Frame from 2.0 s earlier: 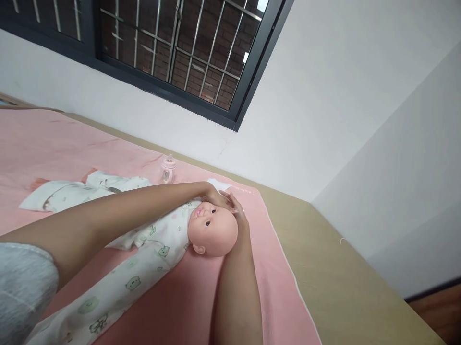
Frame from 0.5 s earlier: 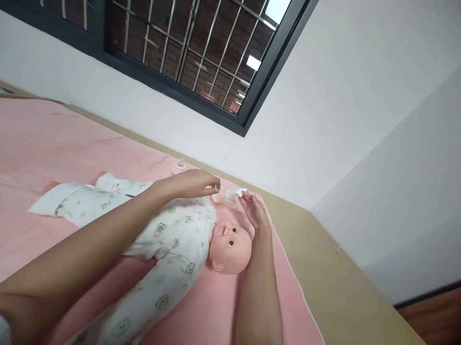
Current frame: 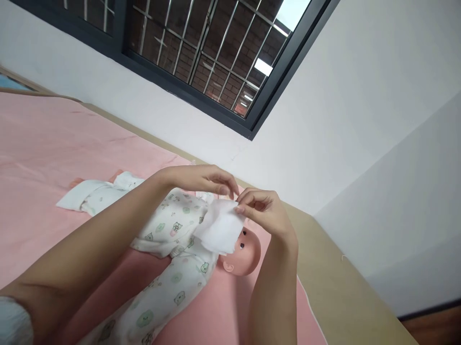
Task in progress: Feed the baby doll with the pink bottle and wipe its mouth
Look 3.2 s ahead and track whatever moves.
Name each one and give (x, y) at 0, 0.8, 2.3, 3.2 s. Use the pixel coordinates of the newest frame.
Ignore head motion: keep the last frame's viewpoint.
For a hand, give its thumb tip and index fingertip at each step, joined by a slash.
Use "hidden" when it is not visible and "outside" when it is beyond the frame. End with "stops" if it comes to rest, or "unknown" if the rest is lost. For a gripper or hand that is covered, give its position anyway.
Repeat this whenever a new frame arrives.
white tissue: (220, 226) (234, 208) (229, 217) (229, 224)
left hand: (232, 196)/(238, 195) (244, 199)/(244, 198) (218, 209)/(230, 224) (220, 215)/(231, 231)
right hand: (233, 208)/(240, 213) (244, 190)/(250, 171) (243, 209)/(241, 206) (244, 210)/(242, 206)

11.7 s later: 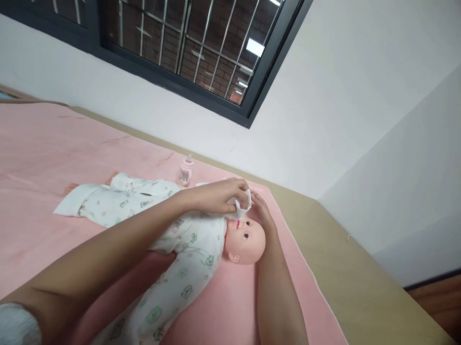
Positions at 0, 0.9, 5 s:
white tissue: (241, 204) (234, 195) (238, 190)
pink baby bottle: (187, 171) (187, 171) (193, 161)
left hand: (229, 205)/(241, 213) (214, 192)/(224, 183) (198, 166)/(193, 154)

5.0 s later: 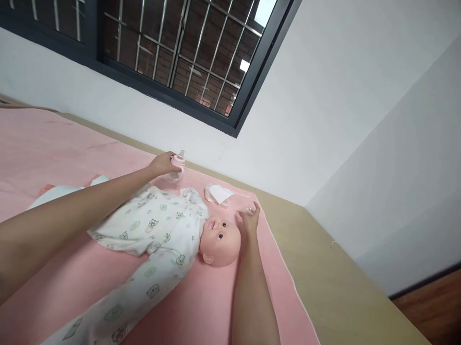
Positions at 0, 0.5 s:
pink baby bottle: (177, 166) (202, 177)
left hand: (181, 170)/(178, 159) (201, 186)/(206, 160)

